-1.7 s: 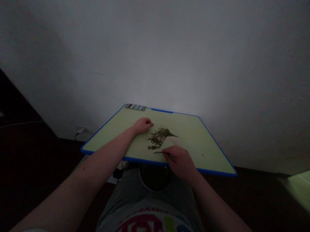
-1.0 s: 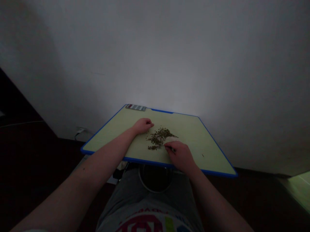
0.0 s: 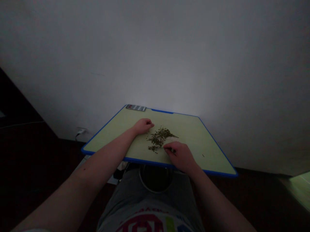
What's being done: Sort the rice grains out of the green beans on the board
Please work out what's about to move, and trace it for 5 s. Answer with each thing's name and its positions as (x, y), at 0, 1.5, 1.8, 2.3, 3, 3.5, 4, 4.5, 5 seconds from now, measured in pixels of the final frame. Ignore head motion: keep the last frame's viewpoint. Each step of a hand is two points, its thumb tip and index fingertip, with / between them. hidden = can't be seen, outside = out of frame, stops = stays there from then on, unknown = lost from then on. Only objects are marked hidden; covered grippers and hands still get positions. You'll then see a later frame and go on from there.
metal tweezers: (167, 149) (171, 149) (168, 148) (168, 146) (166, 148) (167, 153) (167, 156) (171, 150) (157, 152)
right hand: (167, 150)/(163, 147) (172, 150)/(168, 148) (170, 148)/(166, 147) (169, 148)/(165, 145) (166, 150)/(162, 148) (169, 154)/(164, 153) (169, 158)/(165, 157) (173, 151)/(169, 149) (158, 153)/(153, 152)

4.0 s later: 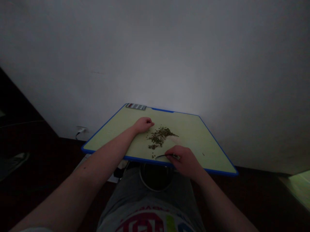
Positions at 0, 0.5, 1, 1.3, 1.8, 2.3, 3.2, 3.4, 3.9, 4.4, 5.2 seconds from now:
metal tweezers: (168, 155) (172, 148) (158, 150) (162, 152) (168, 155) (165, 153) (161, 150) (157, 153) (169, 158) (178, 153) (170, 150)
right hand: (170, 156)/(165, 156) (174, 150)/(170, 148) (159, 151)/(154, 150) (163, 153)/(159, 153) (170, 156)/(165, 156) (167, 155)/(163, 154) (164, 152)/(160, 151) (159, 153)/(155, 153) (170, 159)/(166, 159) (180, 155)/(175, 154) (173, 152)/(168, 152)

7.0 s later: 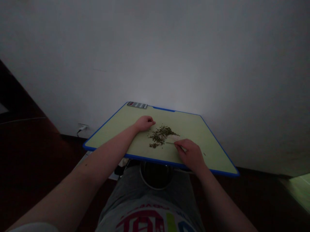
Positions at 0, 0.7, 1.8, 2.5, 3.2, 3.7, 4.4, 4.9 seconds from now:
metal tweezers: (176, 144) (173, 147) (171, 156) (175, 162) (177, 153) (165, 159) (176, 152) (183, 146)
right hand: (177, 145)/(174, 145) (175, 147)/(171, 146) (172, 157)/(167, 157) (176, 161)/(171, 161) (180, 155)/(175, 154) (169, 162)/(163, 159) (180, 158)/(174, 154) (187, 150)/(183, 147)

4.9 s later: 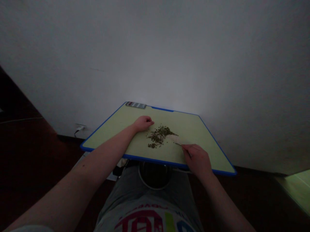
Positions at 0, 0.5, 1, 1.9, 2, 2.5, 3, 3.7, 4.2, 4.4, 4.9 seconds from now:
metal tweezers: (181, 146) (179, 144) (174, 142) (178, 145) (177, 146) (173, 149) (173, 149) (173, 148) (172, 146) (171, 143) (172, 146)
right hand: (185, 149)/(181, 147) (180, 145)/(176, 143) (175, 143)/(172, 140) (179, 147)/(175, 145) (179, 148)/(175, 145) (175, 151)/(171, 149) (174, 151)/(169, 149) (175, 152)/(171, 149) (172, 148)/(168, 145) (173, 145)/(169, 143) (173, 148)/(169, 146)

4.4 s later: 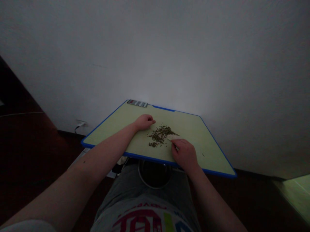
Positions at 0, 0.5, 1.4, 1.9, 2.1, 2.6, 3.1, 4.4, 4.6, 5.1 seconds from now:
metal tweezers: (172, 142) (174, 145) (172, 148) (170, 151) (168, 150) (172, 148) (171, 151) (172, 145) (175, 145) (170, 147)
right hand: (174, 145)/(170, 142) (175, 147)/(171, 146) (175, 149)/(170, 147) (172, 154)/(167, 152) (171, 154)/(166, 150) (175, 151)/(170, 149) (175, 154)/(169, 153) (174, 148)/(170, 146) (176, 147)/(172, 145) (172, 149)/(168, 148)

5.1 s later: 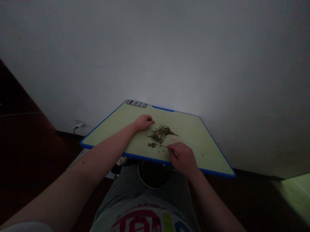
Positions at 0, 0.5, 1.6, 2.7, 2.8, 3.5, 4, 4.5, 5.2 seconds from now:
metal tweezers: (169, 148) (166, 147) (174, 154) (173, 162) (172, 162) (172, 162) (160, 157) (168, 161) (163, 147)
right hand: (171, 150)/(166, 149) (167, 148)/(162, 147) (175, 156)/(171, 155) (174, 163)/(168, 163) (174, 163)/(169, 164) (174, 163)/(169, 163) (162, 158)/(157, 158) (169, 161)/(164, 162) (163, 148)/(160, 146)

